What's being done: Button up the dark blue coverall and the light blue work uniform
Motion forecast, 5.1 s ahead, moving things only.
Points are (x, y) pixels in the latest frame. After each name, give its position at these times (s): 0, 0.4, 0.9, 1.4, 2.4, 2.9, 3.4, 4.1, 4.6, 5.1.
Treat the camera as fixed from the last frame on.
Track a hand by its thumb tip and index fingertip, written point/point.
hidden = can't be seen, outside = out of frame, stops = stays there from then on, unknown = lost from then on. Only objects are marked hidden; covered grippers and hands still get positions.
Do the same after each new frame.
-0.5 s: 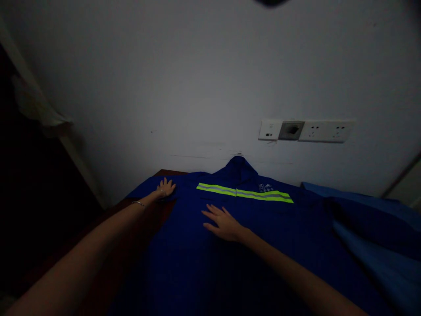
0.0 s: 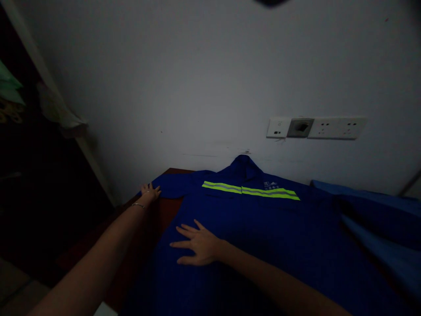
dark blue coverall with reflective stripe: (243, 237) (243, 237) (243, 237) (243, 237) (242, 227) (239, 226) (242, 223) (244, 221) (245, 208) (272, 200)
right hand: (180, 265)/(172, 245) (166, 279)/(161, 253) (154, 300)/(150, 263) (258, 246)/(258, 222) outside outside outside outside outside outside

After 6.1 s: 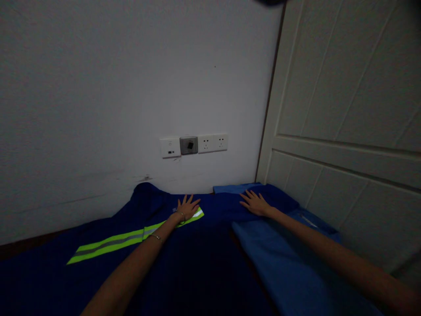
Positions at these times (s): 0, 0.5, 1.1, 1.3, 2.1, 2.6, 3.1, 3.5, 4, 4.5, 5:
dark blue coverall with reflective stripe: (158, 272) (158, 272) (149, 270) (150, 271) (162, 267) (167, 262) (171, 262) (172, 263) (154, 283) stops
left hand: (199, 205)/(199, 200) (197, 205)/(196, 198) (230, 230)/(224, 228) (226, 231)/(224, 229) (214, 203)/(216, 203) (222, 195)/(220, 194) (218, 189)/(217, 191) (218, 187)/(216, 188) (199, 189)/(201, 179) (181, 227)/(183, 213) (179, 233)/(179, 217)
right hand: (241, 203)/(240, 195) (263, 199)/(267, 197) (255, 214)/(249, 214) (263, 221)/(255, 216) (265, 190)/(259, 187) unknown

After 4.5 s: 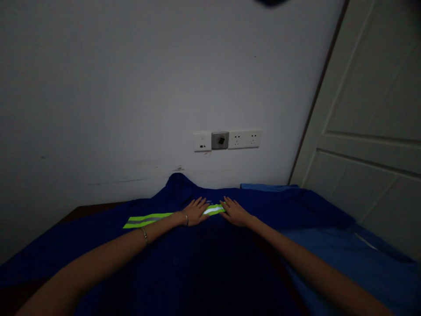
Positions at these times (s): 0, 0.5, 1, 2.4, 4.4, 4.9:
left hand: (209, 216)/(210, 204) (207, 222)/(206, 207) (194, 232)/(195, 215) (114, 226)/(118, 218) (36, 232)/(38, 231) unknown
right hand: (221, 214)/(221, 202) (225, 212)/(231, 200) (227, 212)/(232, 201) (151, 216)/(149, 217) (105, 252)/(113, 237) (106, 252)/(113, 237)

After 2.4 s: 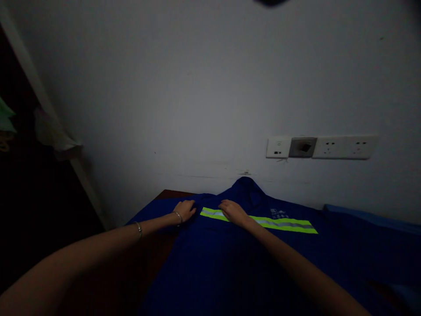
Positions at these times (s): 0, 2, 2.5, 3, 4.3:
dark blue coverall with reflective stripe: (247, 262) (247, 262) (249, 268) (251, 275) (262, 285)
left hand: (196, 209)/(196, 203) (151, 198)/(152, 198) unknown
right hand: (223, 209)/(219, 209) (191, 227)/(192, 217) (191, 227)/(192, 217) (192, 225)/(194, 214) (231, 227)/(224, 218)

